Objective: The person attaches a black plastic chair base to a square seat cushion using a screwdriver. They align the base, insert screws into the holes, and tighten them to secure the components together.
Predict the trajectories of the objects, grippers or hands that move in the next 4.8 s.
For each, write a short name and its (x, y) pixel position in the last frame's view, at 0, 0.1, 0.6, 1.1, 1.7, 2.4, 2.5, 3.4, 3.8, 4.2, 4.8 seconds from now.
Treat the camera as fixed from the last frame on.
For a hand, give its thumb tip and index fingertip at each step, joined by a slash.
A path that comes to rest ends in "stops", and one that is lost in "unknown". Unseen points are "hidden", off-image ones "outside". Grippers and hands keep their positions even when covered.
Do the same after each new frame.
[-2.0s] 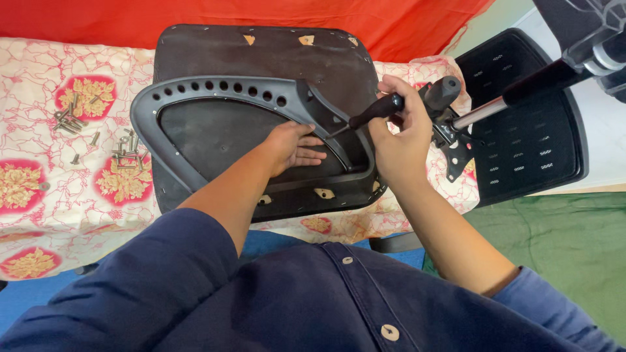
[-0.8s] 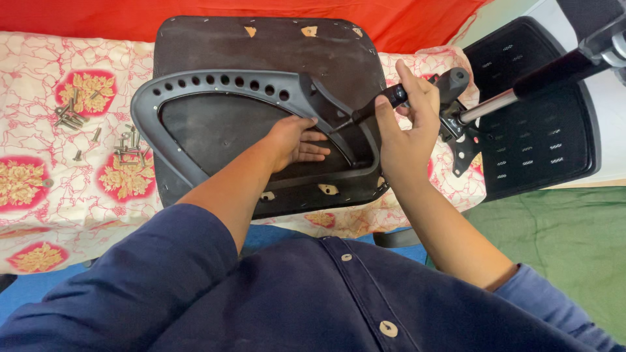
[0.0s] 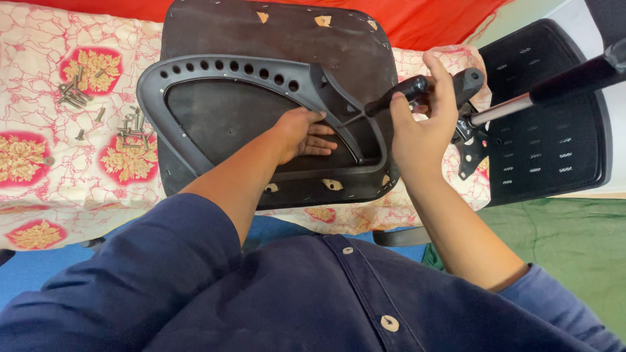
black-handled screwdriver: (386, 102) (391, 102) (390, 108) (386, 123) (365, 160) (357, 151) (354, 145) (324, 131) (319, 129) (345, 147) (364, 156)
right hand: (397, 96)/(426, 56) (407, 99)/(425, 67) (404, 99)/(422, 72) (401, 106)/(410, 96) (372, 170)/(384, 169) (352, 157)/(355, 146) (347, 147)/(350, 140) (333, 129)/(338, 131) (329, 133)/(336, 125) (343, 160)/(355, 148) (371, 172)/(386, 160)

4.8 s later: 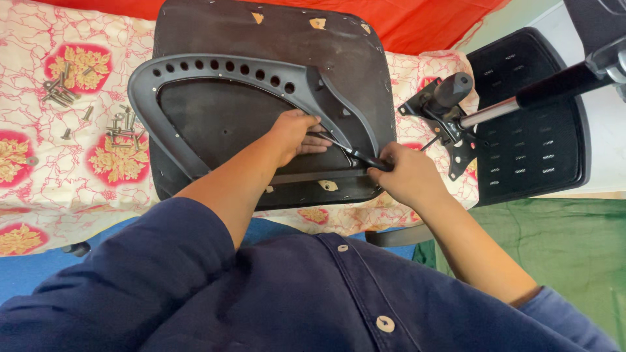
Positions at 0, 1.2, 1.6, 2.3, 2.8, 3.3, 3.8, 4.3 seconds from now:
black-handled screwdriver: (364, 157) (381, 137) (381, 135) (380, 135) (376, 134) (375, 133) (379, 131) (376, 135)
right hand: (371, 174)/(385, 161) (398, 131)/(400, 131) (397, 128)/(403, 132) (392, 128)/(399, 130) (383, 138)/(406, 125) (387, 129)/(404, 127) (391, 137)/(409, 116) (384, 144)/(395, 123)

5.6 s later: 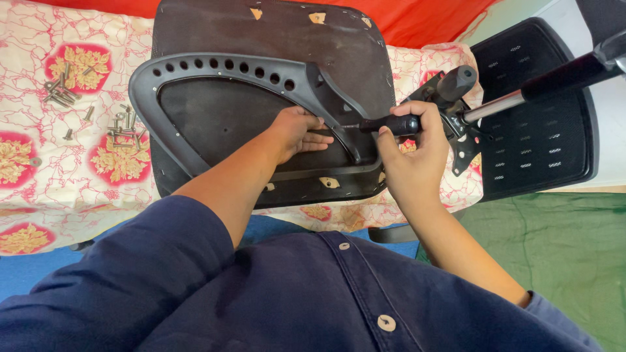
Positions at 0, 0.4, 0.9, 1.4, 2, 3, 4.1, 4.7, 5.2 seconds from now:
right hand: (383, 130)/(399, 113) (380, 133)/(395, 108) (381, 140)/(403, 111) (377, 140)/(397, 113) (382, 141)/(396, 118) (386, 136)/(409, 116) (388, 137)/(409, 119) (397, 139)/(412, 115) (397, 137)/(418, 120)

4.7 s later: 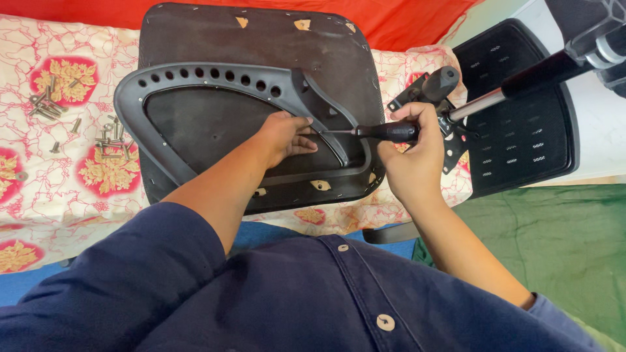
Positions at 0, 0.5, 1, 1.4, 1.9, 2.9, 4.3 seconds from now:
black-handled screwdriver: (373, 131) (374, 131) (379, 135) (373, 134) (382, 129) (382, 135) (401, 141)
black plastic loop armrest: (285, 92) (285, 92) (286, 92) (287, 92) (287, 86) (301, 92) (294, 91)
left hand: (309, 119)/(310, 123) (310, 120)/(311, 126) (310, 120)/(312, 126) (311, 120)/(312, 123) (313, 116)/(315, 121) (308, 141)/(309, 145) (341, 190)/(345, 138)
right hand: (385, 142)/(398, 118) (384, 139)/(404, 123) (391, 143)/(403, 130) (387, 144)/(397, 130) (394, 142)/(407, 125) (390, 143)/(402, 124) (413, 134)/(422, 126)

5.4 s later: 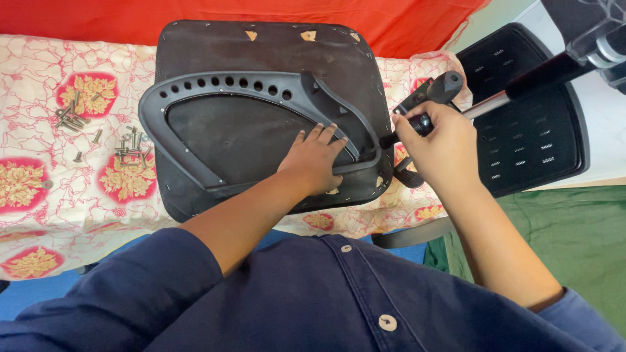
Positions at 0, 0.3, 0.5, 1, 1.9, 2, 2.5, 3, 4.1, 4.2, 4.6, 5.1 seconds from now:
black-handled screwdriver: (395, 137) (402, 138) (401, 142) (401, 143) (400, 142) (398, 143) (398, 150) (400, 150) (392, 144) stops
right hand: (399, 124)/(408, 125) (409, 112)/(424, 121) (409, 118)/(423, 130) (408, 120)/(422, 129) (410, 115)/(422, 122) (404, 121)/(418, 126) (404, 141)/(433, 146) (410, 162)/(410, 139) (396, 140)/(408, 118) (398, 150)/(414, 127) (405, 151)/(420, 134) (404, 149)/(418, 135)

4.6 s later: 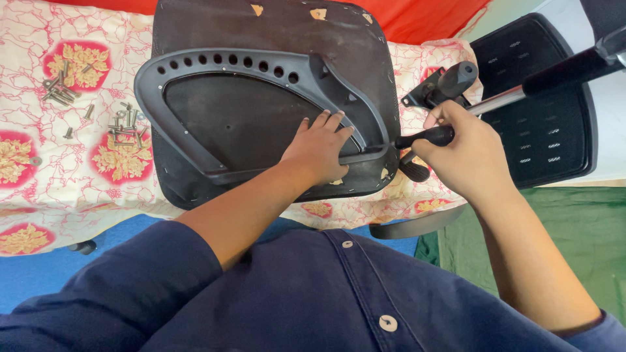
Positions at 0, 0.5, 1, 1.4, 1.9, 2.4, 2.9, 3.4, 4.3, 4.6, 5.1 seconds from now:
black-handled screwdriver: (410, 141) (409, 139) (409, 139) (407, 142) (404, 142) (405, 146) (405, 141) (404, 142) (403, 129) (385, 128) (380, 127)
black plastic loop armrest: (302, 77) (302, 78) (301, 78) (301, 78) (301, 77) (301, 75) (303, 79) (304, 79) (286, 74) stops
left hand: (342, 170)/(351, 129) (341, 171)/(350, 128) (341, 171)/(350, 129) (341, 170)/(349, 128) (340, 171)/(348, 128) (353, 169)/(342, 120) (353, 180)/(336, 157) (360, 170)/(332, 153) (292, 132)/(277, 125) (287, 131)/(274, 131) (286, 138)/(275, 141)
right hand: (418, 145)/(435, 128) (417, 143)/(432, 129) (418, 142)/(433, 127) (413, 144)/(430, 132) (403, 155)/(423, 120) (418, 140)/(425, 131) (418, 121)/(426, 128) (409, 129)/(427, 122) (429, 103)/(412, 112) (414, 102)/(400, 94) (418, 100)/(404, 99)

